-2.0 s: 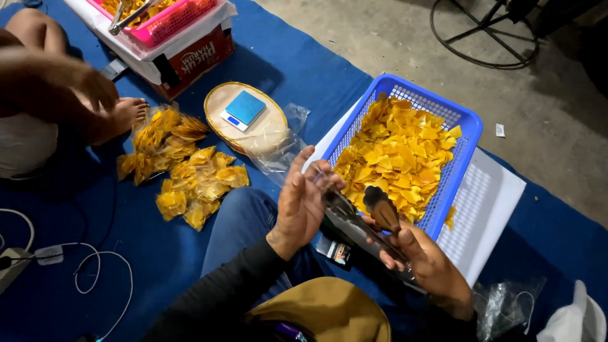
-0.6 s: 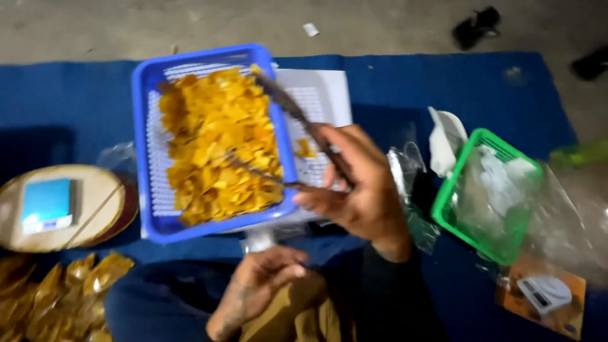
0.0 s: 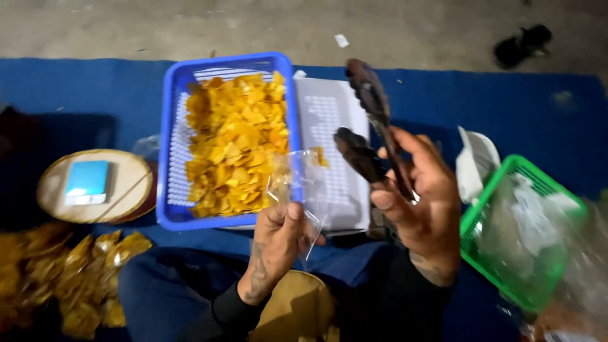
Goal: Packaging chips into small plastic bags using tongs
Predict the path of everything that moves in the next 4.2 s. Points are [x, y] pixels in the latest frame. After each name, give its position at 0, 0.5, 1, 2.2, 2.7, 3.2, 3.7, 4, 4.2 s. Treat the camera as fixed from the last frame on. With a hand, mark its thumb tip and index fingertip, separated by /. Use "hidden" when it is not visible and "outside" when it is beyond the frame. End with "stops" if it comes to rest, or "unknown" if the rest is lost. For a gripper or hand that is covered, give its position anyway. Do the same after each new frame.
metal tongs: [382, 147] [349, 145] [321, 155] [291, 139] [297, 125] [307, 140] [302, 133] [300, 160] [281, 178]
small clear plastic bag: [299, 195] [180, 179] [164, 189] [156, 184] [155, 183] [157, 186] [154, 184] [148, 176] [142, 171]
left hand: [296, 208]/[309, 236] [166, 192]/[201, 185] [153, 196]/[160, 174] [151, 200]/[154, 172] [152, 202]/[155, 173] [155, 203]/[157, 175] [156, 205]/[156, 175] [153, 194]/[146, 162] [156, 186]/[137, 157]
right hand: [371, 197]/[386, 133] [342, 176]/[363, 132] [321, 175]/[333, 140] [293, 153]/[303, 125] [301, 138]/[315, 119] [307, 157]/[319, 126] [306, 148]/[320, 125] [310, 180]/[311, 158] [298, 195]/[295, 175]

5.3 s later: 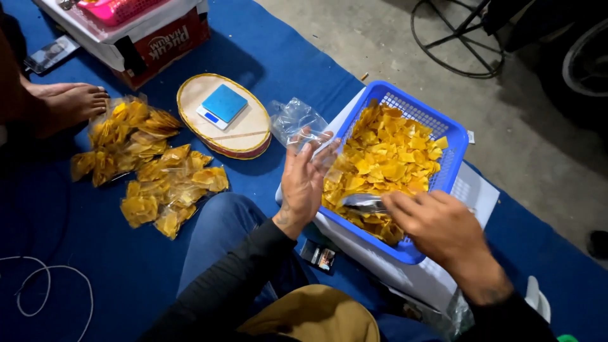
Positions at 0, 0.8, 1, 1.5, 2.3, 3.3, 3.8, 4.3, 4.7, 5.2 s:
metal tongs: [378, 204] [418, 196] [418, 194] [404, 203] [413, 219] [424, 241] [444, 243] [410, 234] [411, 232] [442, 197]
small clear plastic bag: [312, 141] [333, 159] [336, 154] [340, 152] [348, 171] [333, 154] [340, 156] [337, 156] [338, 155] [267, 163]
yellow chip: hidden [386, 169] [384, 164] [370, 171] hidden hidden hidden hidden hidden hidden
left hand: [305, 146]/[305, 129] [338, 169]/[332, 141] [344, 171]/[333, 140] [344, 174]/[331, 130] [342, 176]/[365, 167] [336, 166]/[353, 153] [340, 169]/[359, 162] [340, 168]/[358, 160] [340, 169]/[358, 160] [300, 189]/[293, 155]
right hand: [401, 206]/[398, 203] [422, 222]/[423, 206] [420, 221]/[423, 203] [404, 230]/[405, 212] [415, 243]/[420, 223] [441, 259]/[443, 231] [468, 259]/[472, 241] [427, 250]/[429, 225] [429, 246]/[432, 224] [452, 216]/[465, 191]

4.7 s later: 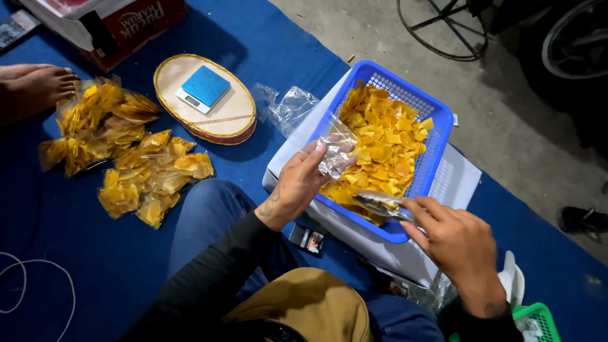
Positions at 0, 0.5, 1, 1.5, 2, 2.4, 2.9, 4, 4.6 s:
metal tongs: [391, 208] [421, 173] [417, 169] [430, 177] [418, 229] [393, 230] [394, 223] [393, 212] [365, 223]
small clear plastic bag: [318, 131] [243, 138] [222, 134] [265, 139] [319, 147] [333, 151] [337, 148] [333, 180] [288, 187]
yellow chip: hidden hidden hidden hidden [366, 197] [343, 205] [348, 198] [352, 195] hidden
left hand: [321, 145]/[339, 137] [279, 166]/[272, 130] [248, 173]/[251, 143] [268, 172]/[287, 153] [317, 156]/[329, 145] [327, 162]/[338, 151] [330, 167]/[349, 159] [371, 203]/[389, 224] [342, 239]/[298, 140]
right hand: [408, 221]/[412, 199] [431, 192]/[444, 166] [424, 188]/[435, 167] [435, 188]/[449, 173] [446, 252]/[452, 234] [424, 246]/[428, 234] [425, 242]/[426, 229] [419, 235]/[422, 223] [370, 239]/[384, 224]

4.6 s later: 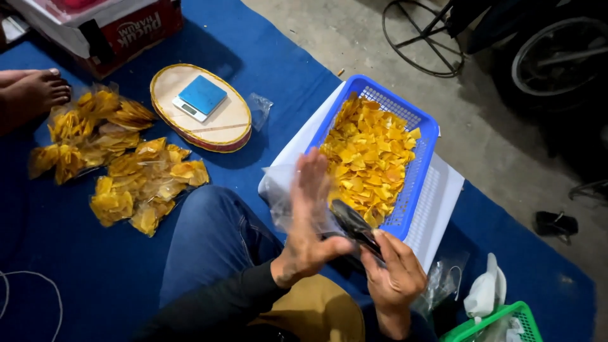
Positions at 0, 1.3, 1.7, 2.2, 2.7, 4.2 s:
metal tongs: [361, 233] [359, 222] [352, 240] [395, 228] [440, 216] [388, 196]
small clear plastic bag: [296, 198] [306, 208] [311, 221] [333, 202] [282, 166] [287, 163]
yellow chip: hidden [335, 213] [322, 230] [349, 216] [277, 163] [281, 160]
left hand: [349, 246]/[304, 154] [294, 200]/[285, 173] [293, 203]/[305, 182] [308, 182]/[322, 171] [249, 143]/[270, 140] [253, 140]/[279, 139]
right hand: [365, 248]/[379, 233] [382, 245]/[385, 228] [381, 257]/[382, 236] [422, 254]/[434, 222] [452, 241]/[470, 206] [395, 213]/[405, 189]

